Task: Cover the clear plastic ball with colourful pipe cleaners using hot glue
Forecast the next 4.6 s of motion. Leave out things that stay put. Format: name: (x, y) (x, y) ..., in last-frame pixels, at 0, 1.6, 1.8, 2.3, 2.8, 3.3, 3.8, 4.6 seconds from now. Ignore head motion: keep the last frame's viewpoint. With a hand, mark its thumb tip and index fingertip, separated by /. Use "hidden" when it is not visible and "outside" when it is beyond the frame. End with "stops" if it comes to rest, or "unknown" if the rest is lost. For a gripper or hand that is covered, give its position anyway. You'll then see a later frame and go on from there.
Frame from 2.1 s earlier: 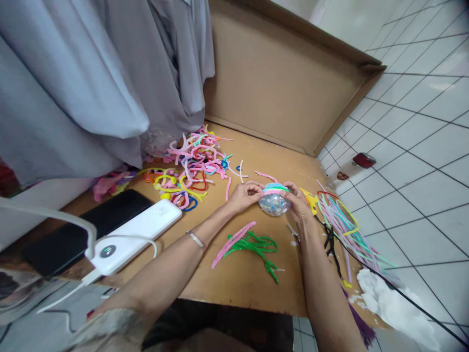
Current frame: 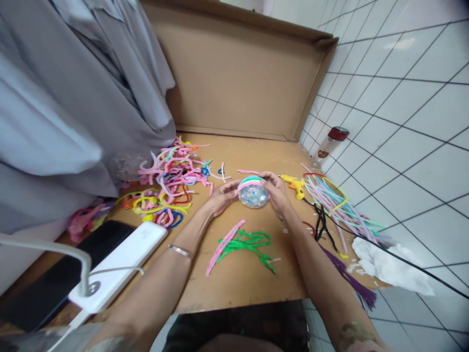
clear plastic ball wrapped in pipe cleaners: (253, 192) (253, 190) (253, 190) (243, 194) (241, 192) (242, 195) stops
left hand: (241, 192)/(242, 183) (251, 196)/(242, 188) (250, 197)/(241, 187) (243, 184)/(233, 189) (231, 183)/(226, 180) (233, 188)/(233, 183) (231, 191)/(234, 186) (241, 190)/(237, 190)
right hand: (260, 182)/(261, 177) (260, 177)/(256, 177) (256, 180)/(253, 175) (241, 194)/(244, 176) (258, 185)/(256, 189) (257, 188)/(255, 188) stops

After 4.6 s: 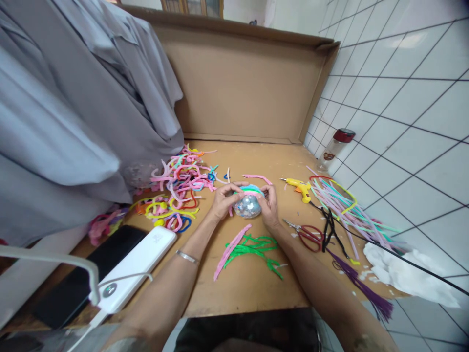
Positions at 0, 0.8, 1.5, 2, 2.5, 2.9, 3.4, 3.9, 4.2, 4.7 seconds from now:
clear plastic ball wrapped in pipe cleaners: (248, 201) (251, 201) (256, 201) (259, 201) (261, 202) (243, 190) stops
left hand: (246, 195)/(242, 195) (246, 196)/(241, 196) (247, 198)/(257, 191) (257, 217)/(267, 188) (262, 219)/(265, 188) (249, 201)/(241, 178) (249, 199)/(240, 178) (248, 198)/(239, 178) (247, 199)/(238, 178) (247, 203)/(237, 177)
right hand: (258, 195)/(260, 193) (254, 191)/(259, 188) (259, 189)/(264, 184) (264, 187)/(269, 181) (264, 183)/(266, 185) (258, 190)/(257, 184) (251, 195)/(245, 193) (249, 196)/(244, 198) stops

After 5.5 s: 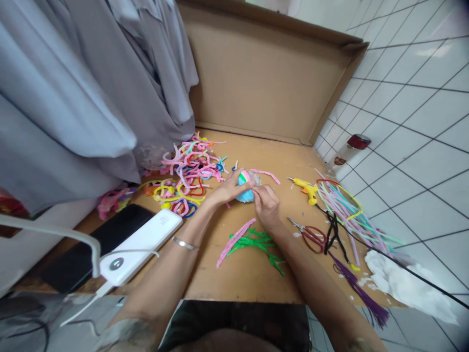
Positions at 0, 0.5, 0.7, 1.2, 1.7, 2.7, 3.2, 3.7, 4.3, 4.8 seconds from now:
clear plastic ball wrapped in pipe cleaners: (248, 186) (245, 183) (244, 181) (246, 179) (245, 179) (245, 180) (245, 180) (245, 180) (251, 184) (264, 200)
yellow hot glue gun: (308, 189) (308, 189) (304, 186) (307, 187) (294, 169) (277, 174) (277, 174) (276, 174) (303, 180) (308, 194)
left hand: (252, 182)/(247, 171) (246, 176)/(242, 172) (243, 170)/(239, 170) (245, 170)/(241, 168) (243, 170)/(239, 167) (244, 171)/(241, 169) (244, 170)/(241, 169) (244, 171)/(241, 168) (254, 184)/(247, 169) (265, 213)/(267, 175)
right hand: (256, 191)/(249, 191) (284, 182)/(284, 179) (300, 186)/(310, 186) (303, 191)/(316, 194) (284, 176)/(287, 181) (274, 182)/(279, 182) (275, 182)/(279, 181) (276, 182)/(278, 181) (299, 185)/(309, 185) (276, 181)/(275, 173)

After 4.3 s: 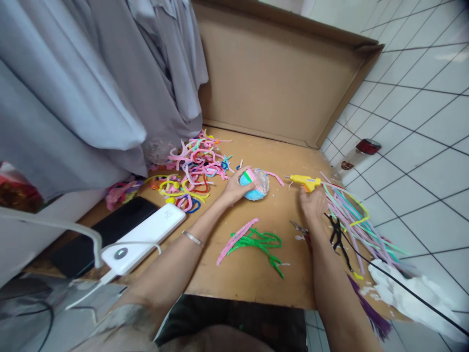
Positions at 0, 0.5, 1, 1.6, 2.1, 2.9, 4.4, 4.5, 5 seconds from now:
clear plastic ball wrapped in pipe cleaners: (254, 184) (267, 201) (268, 202) (273, 193) stops
yellow hot glue gun: (308, 183) (312, 198) stops
left hand: (257, 184)/(251, 169) (268, 213)/(271, 176) (268, 208)/(273, 176) (273, 190)/(264, 177) (273, 202)/(264, 181) (260, 190)/(261, 193) (258, 193)/(248, 186) (258, 193)/(249, 186) (260, 194)/(259, 192)
right hand: (303, 187)/(313, 188) (280, 182)/(279, 174) (268, 197)/(265, 185) (276, 184)/(281, 181) (268, 190)/(281, 185) (272, 188)/(285, 186) (266, 190)/(281, 184) stops

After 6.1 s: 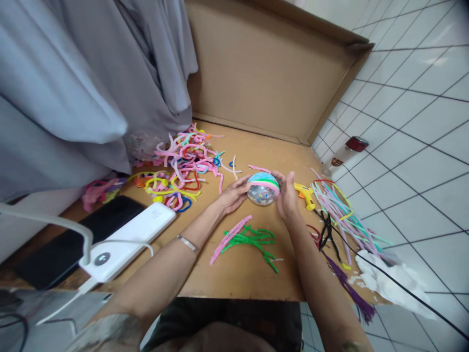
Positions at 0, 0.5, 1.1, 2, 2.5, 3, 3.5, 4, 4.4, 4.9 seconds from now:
right hand: (292, 172)/(269, 174) (283, 176)/(269, 171) (269, 184)/(267, 175) (258, 170)/(260, 169) (280, 166)/(267, 169) (258, 178)/(269, 175) stops

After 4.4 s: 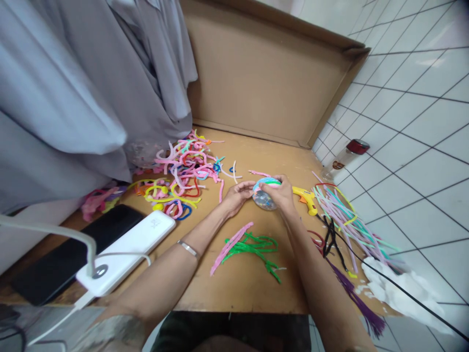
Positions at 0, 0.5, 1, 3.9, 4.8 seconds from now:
clear plastic ball wrapped in pipe cleaners: (267, 194) (266, 193) (266, 193) (255, 184) (258, 189)
left hand: (256, 193)/(255, 185) (258, 191)/(259, 182) (259, 189)/(253, 188) (259, 197)/(248, 173) (263, 202)/(254, 178)
right hand: (260, 184)/(271, 179) (260, 184)/(270, 179) (269, 176)/(269, 179) (259, 193)/(265, 173) (263, 183)/(258, 174)

